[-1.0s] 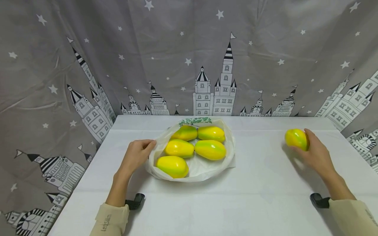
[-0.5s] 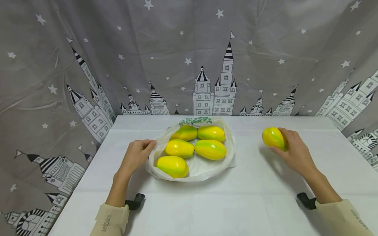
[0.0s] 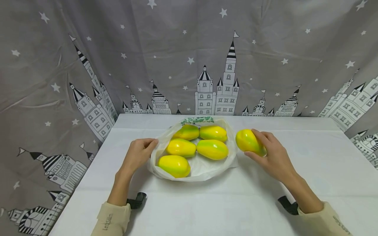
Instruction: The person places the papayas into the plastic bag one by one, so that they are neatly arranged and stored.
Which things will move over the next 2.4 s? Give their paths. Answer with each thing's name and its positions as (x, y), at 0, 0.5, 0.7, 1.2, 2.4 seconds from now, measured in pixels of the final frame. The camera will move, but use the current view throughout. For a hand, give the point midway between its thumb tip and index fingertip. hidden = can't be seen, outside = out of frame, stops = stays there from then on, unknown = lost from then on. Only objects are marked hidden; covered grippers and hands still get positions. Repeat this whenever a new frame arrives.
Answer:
yellow-green papaya: (250, 142) (221, 147) (211, 151) (204, 162) hidden
right hand: (242, 142) (216, 148) (207, 152) (197, 162) unknown

